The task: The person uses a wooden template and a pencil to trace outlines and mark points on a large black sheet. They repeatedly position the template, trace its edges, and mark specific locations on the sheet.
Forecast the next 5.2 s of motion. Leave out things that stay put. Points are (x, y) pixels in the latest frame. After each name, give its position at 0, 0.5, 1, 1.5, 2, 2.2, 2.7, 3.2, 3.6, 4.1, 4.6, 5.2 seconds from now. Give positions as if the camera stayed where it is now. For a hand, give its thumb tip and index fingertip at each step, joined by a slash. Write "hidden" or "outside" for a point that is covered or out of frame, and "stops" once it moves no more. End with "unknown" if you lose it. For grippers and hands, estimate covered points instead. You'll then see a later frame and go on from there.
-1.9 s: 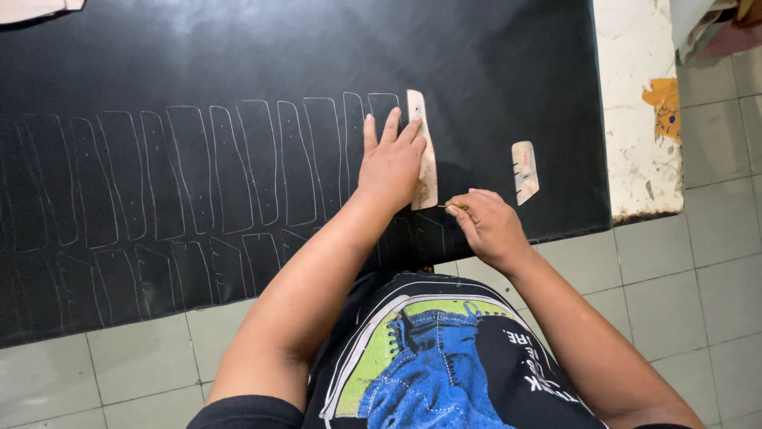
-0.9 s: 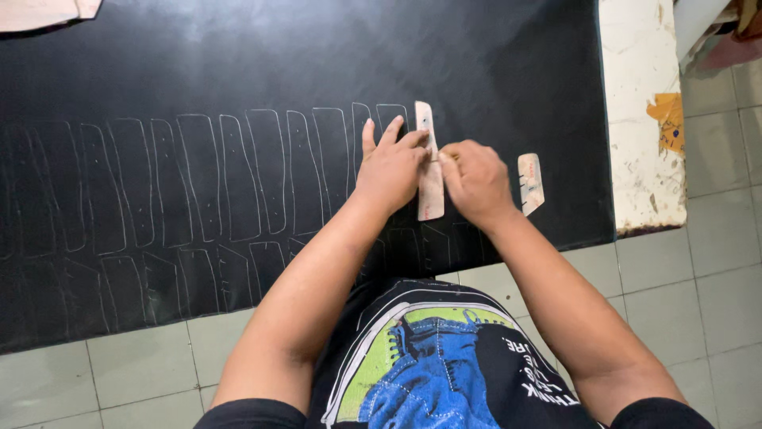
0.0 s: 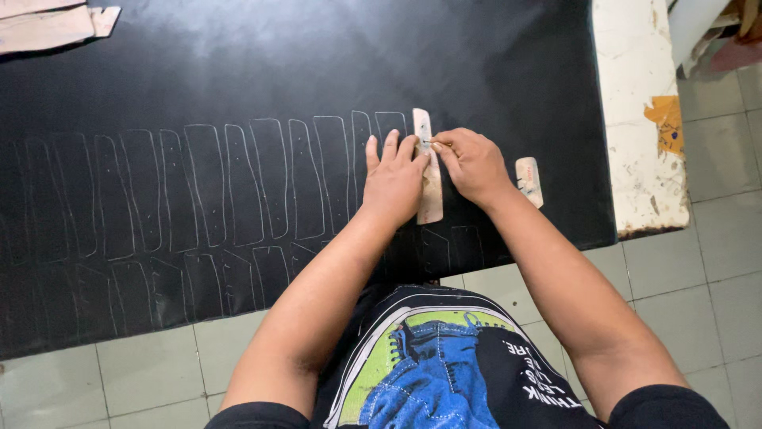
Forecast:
long pale wooden template: (430, 167) (387, 138) (448, 167) (450, 159) (448, 158) (447, 158) (450, 158) (446, 144) (450, 157) (453, 156) (455, 158) (454, 162)
thin yellowish pencil: (435, 141) (450, 157) (465, 171) (477, 185) (473, 187) (471, 188) (470, 191) (459, 151) (448, 114) (454, 98) (475, 142) (477, 218)
left hand: (421, 178)/(427, 152) (390, 178)/(361, 150) (435, 173)/(437, 145) (446, 207)/(440, 153) (446, 204)/(440, 152) (445, 204)/(439, 153) (443, 203)/(450, 177) (457, 201)/(452, 181) (462, 199)/(456, 187) (461, 198)/(459, 189) (450, 195)/(456, 186) (447, 203)/(455, 182)
right hand: (438, 143)/(437, 139) (501, 191)/(489, 186) (461, 195)/(456, 198) (461, 180)/(464, 176) (461, 188)/(464, 175) (458, 190)/(463, 175) (459, 190)/(461, 179) (444, 158)/(447, 160) (441, 118)/(445, 117) (453, 98)/(456, 98) (475, 140)/(478, 138) (477, 222)/(477, 217)

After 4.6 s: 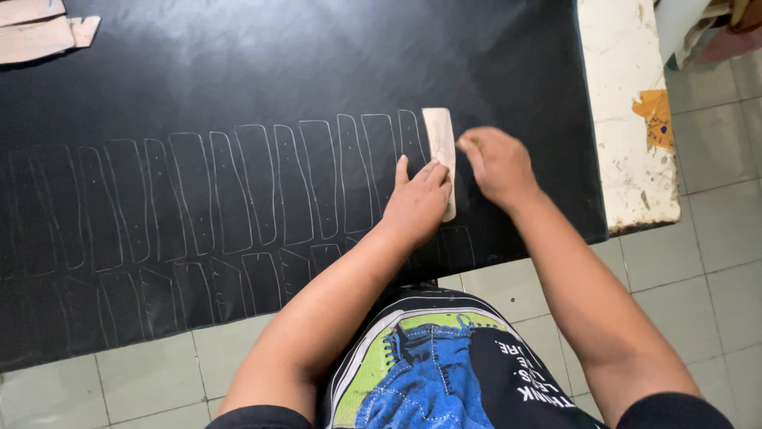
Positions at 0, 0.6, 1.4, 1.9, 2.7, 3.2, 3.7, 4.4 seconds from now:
long pale wooden template: (444, 158) (445, 163) (443, 158) (444, 163) (433, 156) (308, 198) (260, 197) (242, 192)
thin yellowish pencil: (462, 143) (466, 220) (443, 177) (456, 190) (475, 171) (486, 159) (469, 112) (470, 218)
left hand: (439, 196)/(445, 187) (436, 205)/(443, 183) (424, 177)/(442, 174) (435, 182)/(439, 175) (433, 203)/(439, 173) (335, 233)/(325, 207) (287, 238)/(279, 209) (163, 242)/(137, 221)
right hand: (462, 142)/(465, 139) (465, 224)/(466, 219) (447, 181)/(446, 173) (460, 191)/(460, 187) (500, 199)/(487, 204) (468, 162)/(455, 170) (446, 104)/(449, 102) (451, 217)/(455, 216)

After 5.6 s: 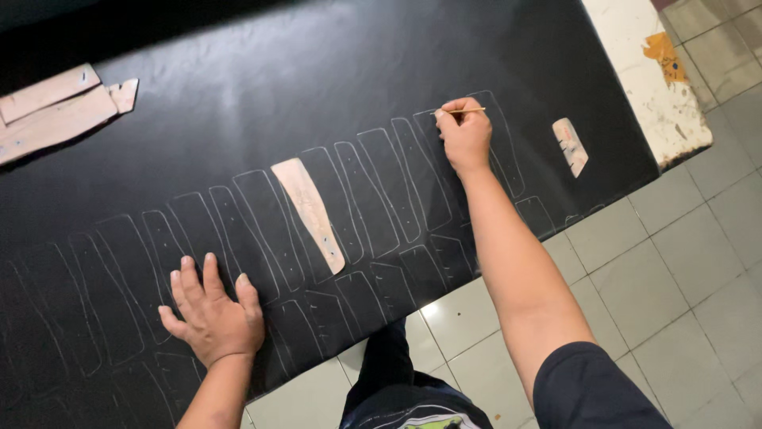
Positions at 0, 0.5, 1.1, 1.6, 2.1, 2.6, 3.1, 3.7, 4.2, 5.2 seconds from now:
thin yellowish pencil: (461, 111) (477, 174) (476, 224) (406, 134) (416, 160) (426, 247) (357, 169) (364, 214) (369, 252) (313, 195)
right hand: (438, 107)/(442, 106) (452, 177)/(457, 179) (455, 222)/(460, 222) (384, 132)/(389, 132) (394, 162)/(399, 164) (407, 249)/(409, 247) (344, 171)/(347, 170) (327, 189)/(318, 182) (352, 250)/(343, 235) (299, 200)/(295, 194)

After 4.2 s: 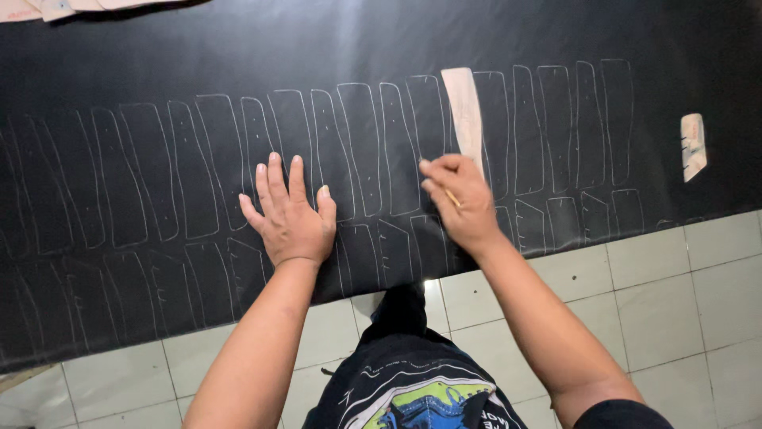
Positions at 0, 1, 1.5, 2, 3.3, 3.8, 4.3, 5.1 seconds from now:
thin yellowish pencil: (449, 194) (406, 118) (385, 90) (384, 217) (339, 105) (337, 222) (335, 242) (282, 112)
left hand: (323, 193)/(294, 159) (326, 192)/(296, 158) (327, 193)/(297, 159) (329, 192)/(307, 160) (179, 184)/(144, 145) stops
right hand: (430, 187)/(427, 169) (390, 120)/(388, 113) (367, 84)/(368, 81) (368, 216)/(368, 210) (317, 93)/(323, 93) (322, 220)/(324, 216) (319, 241)/(319, 239) (259, 108)/(264, 107)

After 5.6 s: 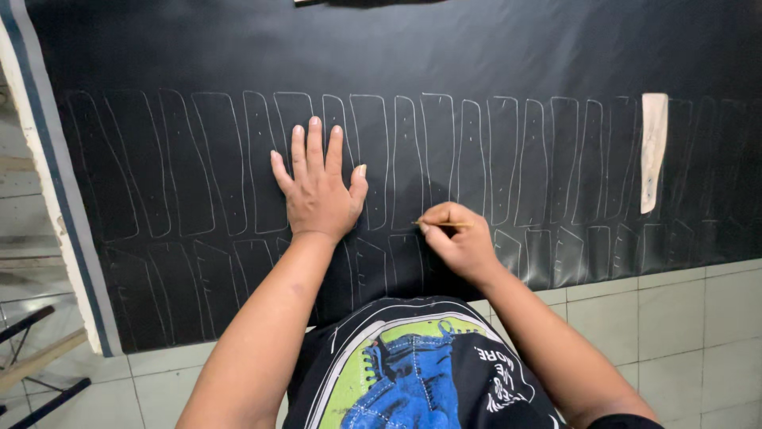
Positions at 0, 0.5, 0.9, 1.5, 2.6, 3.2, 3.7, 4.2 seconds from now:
thin yellowish pencil: (443, 223) (443, 220) (409, 108) (403, 141) (392, 237) (380, 193) (352, 110) (332, 202)
left hand: (361, 169)/(335, 128) (362, 169)/(336, 129) (363, 171)/(337, 127) (362, 172)/(337, 127) (109, 108)/(42, 74) (122, 111)/(55, 78) (129, 119)/(60, 85) (127, 117)/(58, 82)
right hand: (427, 226)/(427, 222) (426, 222)/(426, 218) (389, 109)/(392, 105) (390, 142)/(392, 141) (374, 231)/(378, 227) (364, 187)/(367, 184) (324, 98)/(332, 99) (318, 200)/(322, 200)

